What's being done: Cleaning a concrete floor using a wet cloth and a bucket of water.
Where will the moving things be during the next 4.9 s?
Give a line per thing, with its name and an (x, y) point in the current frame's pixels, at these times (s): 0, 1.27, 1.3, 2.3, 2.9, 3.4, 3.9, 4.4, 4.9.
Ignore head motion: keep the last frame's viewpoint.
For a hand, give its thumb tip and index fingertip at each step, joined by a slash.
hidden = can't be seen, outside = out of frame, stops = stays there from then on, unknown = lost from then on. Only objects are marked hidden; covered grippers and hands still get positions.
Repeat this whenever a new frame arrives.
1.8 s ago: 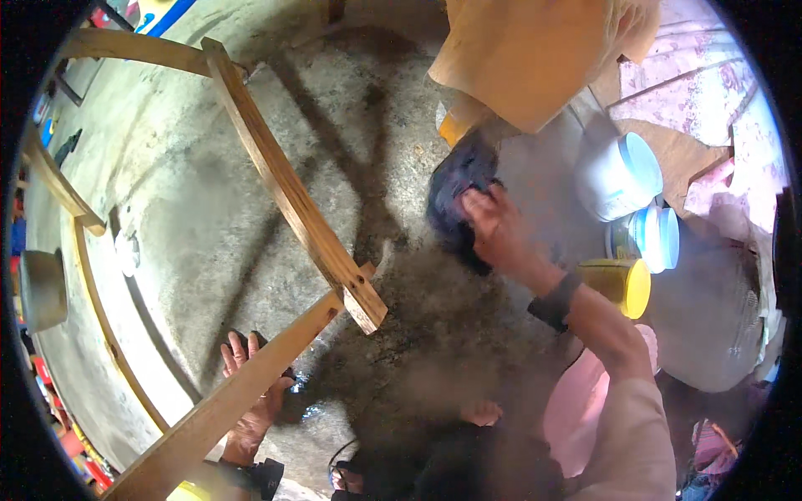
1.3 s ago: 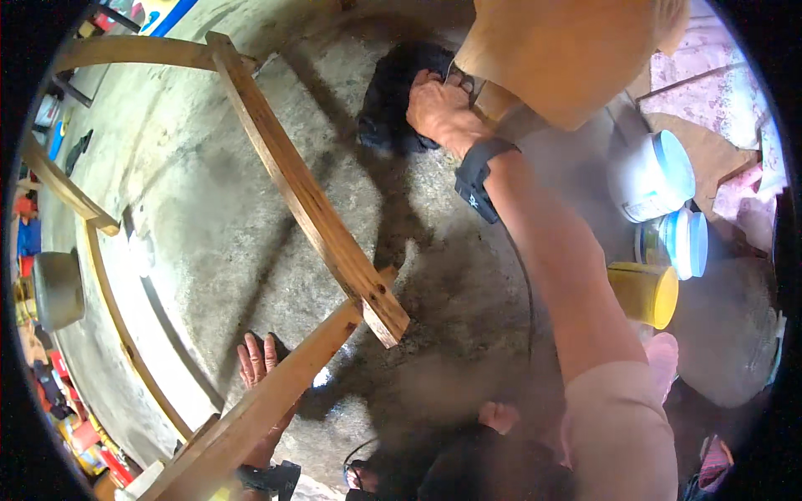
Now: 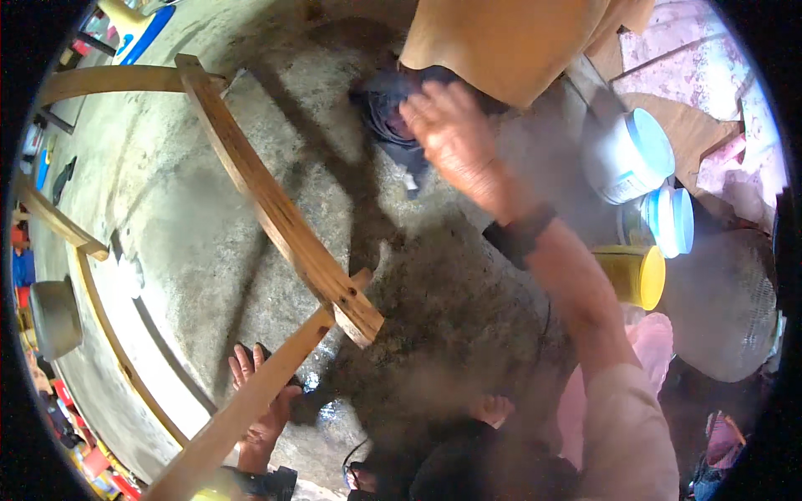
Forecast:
dark purple cleaning cloth: (403, 119) (478, 177) (477, 169) (437, 150) (429, 222) (385, 146) (361, 151) (372, 210) (361, 173)
right hand: (423, 131)/(411, 109) (506, 191)/(494, 162) (510, 179)/(502, 147) (440, 166)/(423, 144) (455, 262)/(429, 247) (390, 160)/(379, 137) (369, 180)/(358, 154) (395, 251)/(382, 227) (380, 216)/(374, 188)

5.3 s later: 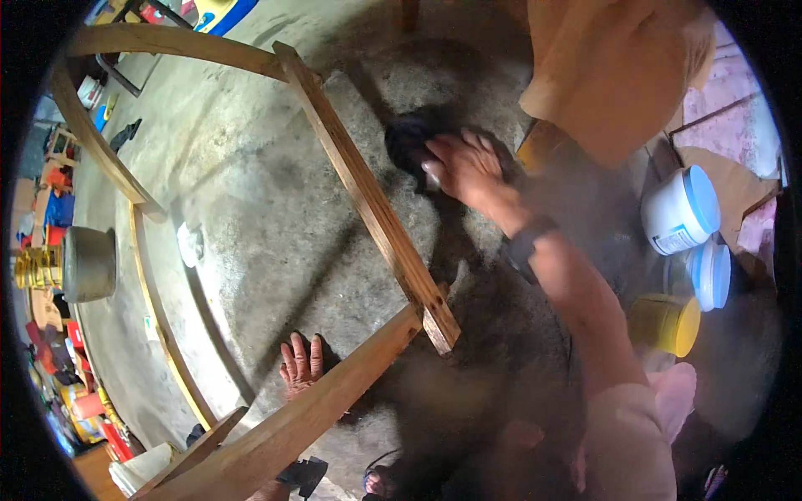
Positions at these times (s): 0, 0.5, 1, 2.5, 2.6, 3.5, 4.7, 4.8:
dark purple cleaning cloth: (426, 144) (463, 223) (477, 179) (281, 370) (289, 407) (301, 441) outside outside
left hand: (345, 387)/(313, 342) (335, 384)/(310, 340) (338, 383)/(314, 341) (316, 400)/(290, 375) (315, 433)/(290, 413) (330, 459)/(309, 449) outside outside
right hand: (432, 164)/(432, 143) (468, 248)/(470, 224) (469, 217)/(476, 189) (536, 321)/(532, 293) (522, 307)/(514, 277) (409, 265)/(390, 224) (399, 250)/(397, 206) (394, 241)/(396, 200)

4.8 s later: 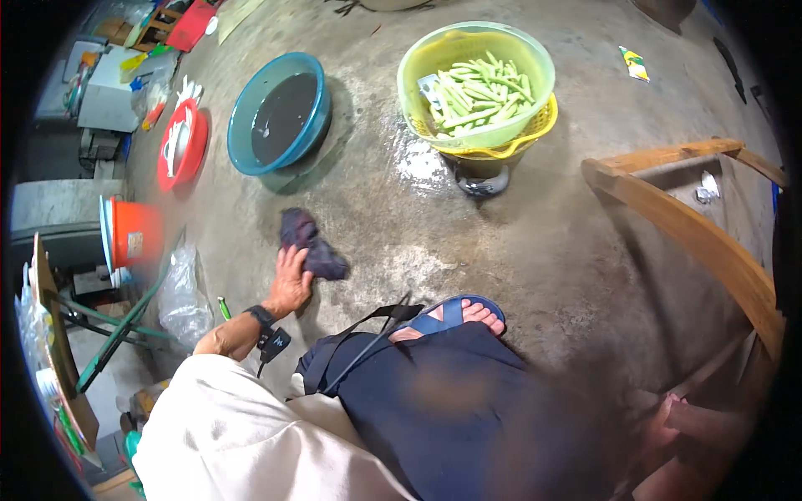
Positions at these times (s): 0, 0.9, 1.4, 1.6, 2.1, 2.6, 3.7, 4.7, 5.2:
dark purple cleaning cloth: (308, 245) (381, 167) (531, 225) (432, 216) (284, 252) (516, 222) (580, 237) (594, 253) (599, 258)
left hand: (308, 274)/(302, 250) (381, 200)/(382, 174) (517, 264)/(537, 244) (410, 241)/(428, 221) (302, 265)/(280, 253) (499, 256)/(523, 231) (558, 268)/(575, 247) (580, 267)/(598, 253) (580, 283)/(595, 262)

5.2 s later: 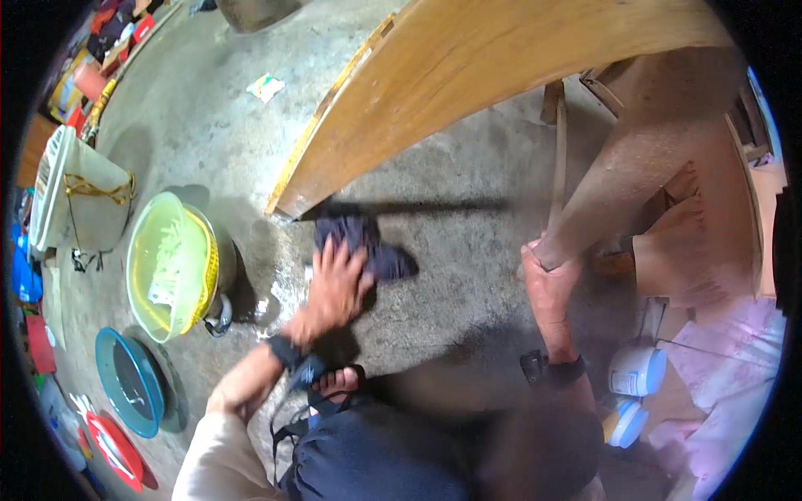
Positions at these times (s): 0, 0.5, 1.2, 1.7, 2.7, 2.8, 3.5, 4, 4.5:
dark purple cleaning cloth: (360, 247) (381, 171) (380, 182) (344, 262) (396, 257) (403, 245) (353, 280) (362, 202) (395, 208)
left hand: (369, 279)/(362, 252) (376, 183)/(365, 163) (364, 196)/(359, 177) (348, 292)/(350, 266) (400, 299)/(410, 263) (410, 274)/(417, 240) (358, 315)/(358, 287) (365, 226)/(357, 204) (393, 221)/(392, 199)

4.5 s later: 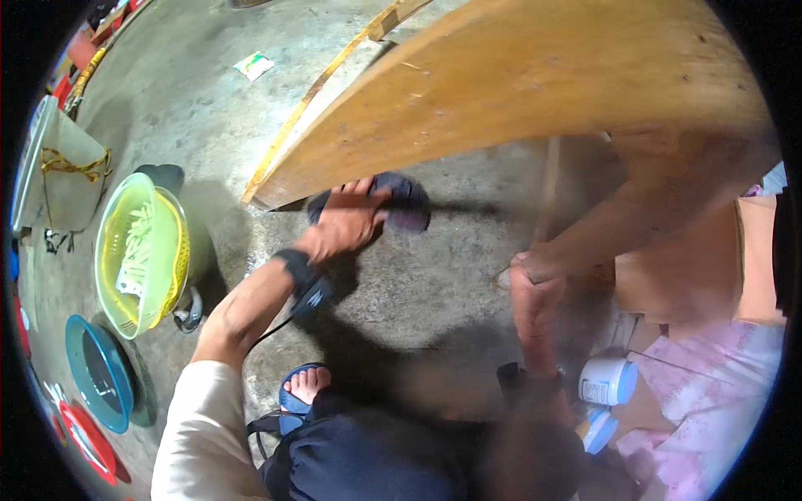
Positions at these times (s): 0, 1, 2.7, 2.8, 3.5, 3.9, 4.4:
dark purple cleaning cloth: (386, 203) (415, 233) (180, 409) (181, 410) (185, 409) (211, 473) (230, 484)
left hand: (383, 216)/(384, 194) (417, 264)/(428, 243) (198, 425)/(183, 415) (200, 425)/(183, 416) (206, 419)/(188, 409) (229, 473)/(215, 473) (250, 477)/(239, 484)
right hand: (517, 261)/(526, 255) (518, 261)/(531, 256) (544, 250)/(550, 244) (548, 252)/(553, 246) (310, 299)/(288, 280) (308, 189)/(284, 177) (271, 409)/(269, 401)

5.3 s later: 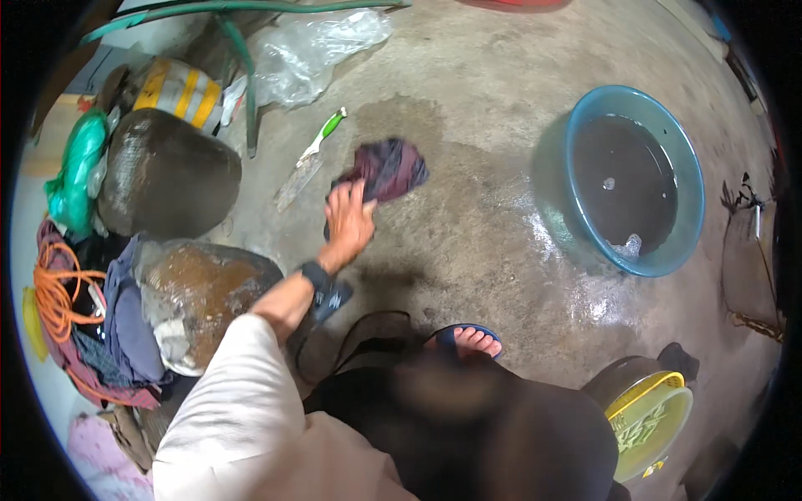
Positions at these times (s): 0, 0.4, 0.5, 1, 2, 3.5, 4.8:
dark purple cleaning cloth: (378, 175) (364, 225) (357, 200) (340, 176) (316, 217) (437, 89) (493, 170)
left hand: (372, 207)/(363, 183) (352, 230)/(340, 204) (346, 202)/(335, 177) (342, 206)/(326, 189) (335, 239)/(316, 226) (440, 98)/(430, 81) (484, 184)/(503, 162)
right hand: (453, 322)/(465, 326) (449, 323)/(464, 326) (451, 319)/(466, 323) (446, 314)/(463, 318) (446, 310)/(465, 312) (601, 496)/(616, 484) outside

